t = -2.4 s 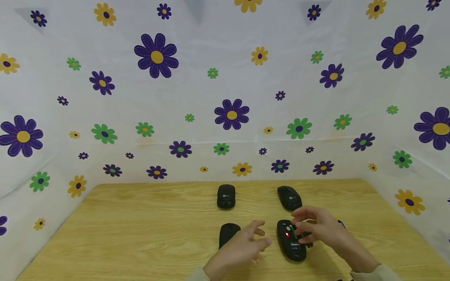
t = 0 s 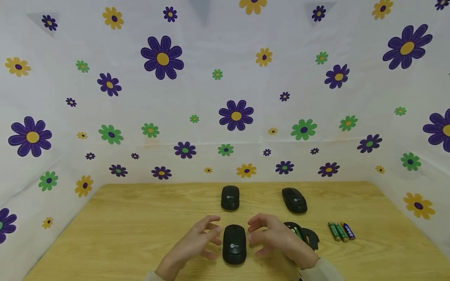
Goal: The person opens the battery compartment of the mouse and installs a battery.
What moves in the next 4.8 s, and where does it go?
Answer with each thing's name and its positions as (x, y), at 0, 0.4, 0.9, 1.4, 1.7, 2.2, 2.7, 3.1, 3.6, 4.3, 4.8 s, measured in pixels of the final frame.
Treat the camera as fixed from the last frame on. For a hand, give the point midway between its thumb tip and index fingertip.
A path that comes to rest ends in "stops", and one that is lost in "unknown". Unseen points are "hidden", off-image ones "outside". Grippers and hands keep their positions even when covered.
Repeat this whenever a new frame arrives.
black wireless mouse: (234, 244) (234, 244) (234, 244) (234, 244) (233, 243) (233, 241) (235, 238) (235, 235) (235, 232) (232, 222) (234, 228)
left hand: (222, 220) (222, 223) (224, 227) (227, 232) (227, 234) (229, 234) (230, 230) (230, 227) (231, 224) (230, 220) (231, 218)
right hand: (248, 229) (246, 232) (244, 232) (242, 233) (241, 234) (241, 233) (242, 230) (243, 227) (243, 222) (243, 218) (244, 217)

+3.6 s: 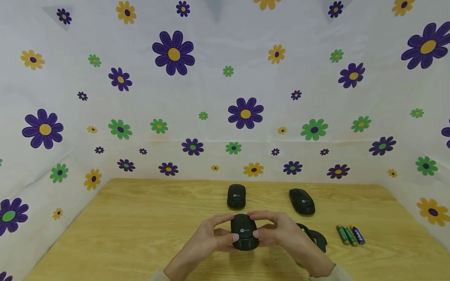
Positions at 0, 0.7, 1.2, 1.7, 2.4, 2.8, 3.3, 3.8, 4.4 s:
black wireless mouse: (244, 232) (241, 221) (243, 228) (244, 229) (246, 232) stops
right hand: (250, 222) (250, 218) (251, 216) (250, 210) (246, 212) stops

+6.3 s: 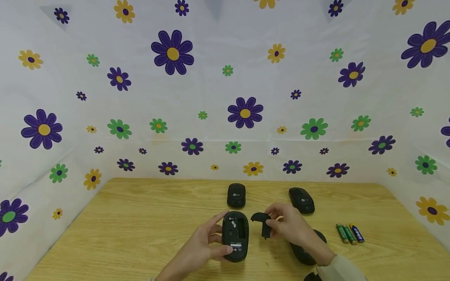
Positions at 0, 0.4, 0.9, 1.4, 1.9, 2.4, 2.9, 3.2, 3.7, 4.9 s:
black battery cover: (264, 222) (264, 229) (265, 237) (262, 240) stops
right hand: (264, 217) (264, 224) (267, 229) (276, 217) (293, 207) (311, 208) (328, 207) (338, 207) (353, 211) unknown

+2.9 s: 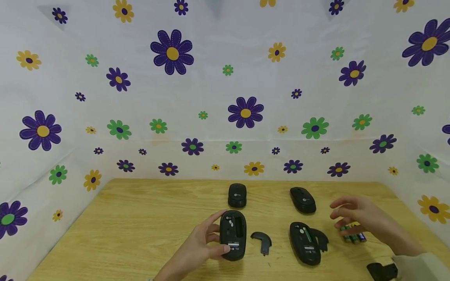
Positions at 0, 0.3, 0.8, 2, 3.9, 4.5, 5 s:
blue and yellow battery: (361, 237) (361, 237) (361, 237) (361, 237) hidden hidden (351, 221)
right hand: (330, 206) (340, 207) (354, 211) unknown

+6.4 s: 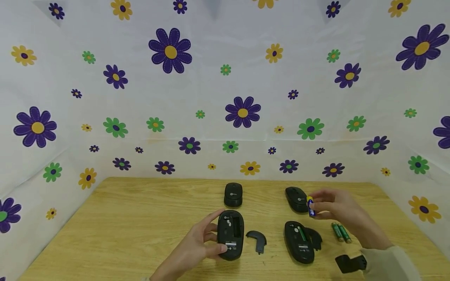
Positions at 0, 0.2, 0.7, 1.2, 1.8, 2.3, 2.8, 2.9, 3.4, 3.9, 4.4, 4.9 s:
black wireless mouse: (231, 235) (231, 235) (234, 235) (236, 235) (239, 235) (241, 235) (244, 235) (244, 235) (247, 235) (246, 235) stops
blue and yellow battery: (311, 207) (306, 207) (294, 209) (282, 211) (270, 213) (262, 215) (259, 216) (258, 216) (255, 218) (253, 222) (251, 225) (250, 226)
left hand: (228, 225) (228, 224) (230, 225) (233, 225) (235, 224) (237, 224) stops
right hand: (308, 199) (303, 200) (291, 201) (279, 201) (267, 205) (260, 206) (257, 206) (257, 206) (256, 209) (253, 212) (251, 209) (245, 212)

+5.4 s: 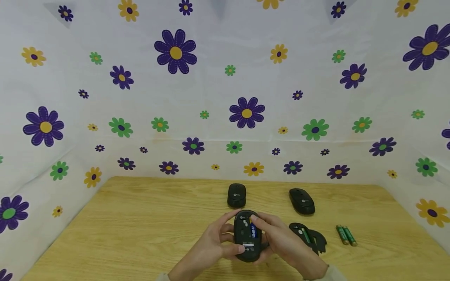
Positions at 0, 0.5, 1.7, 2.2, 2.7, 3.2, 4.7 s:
black wireless mouse: (247, 236) (247, 235) (247, 235) (241, 237) (239, 239) stops
blue and yellow battery: (253, 229) (254, 228) (253, 229) (246, 228) (244, 230) (242, 232) (243, 234)
left hand: (244, 225) (244, 224) (242, 225) (237, 226) (234, 229) (230, 233) (231, 215)
right hand: (247, 214) (247, 213) (247, 217) (244, 224) (245, 229) (245, 232) (276, 210)

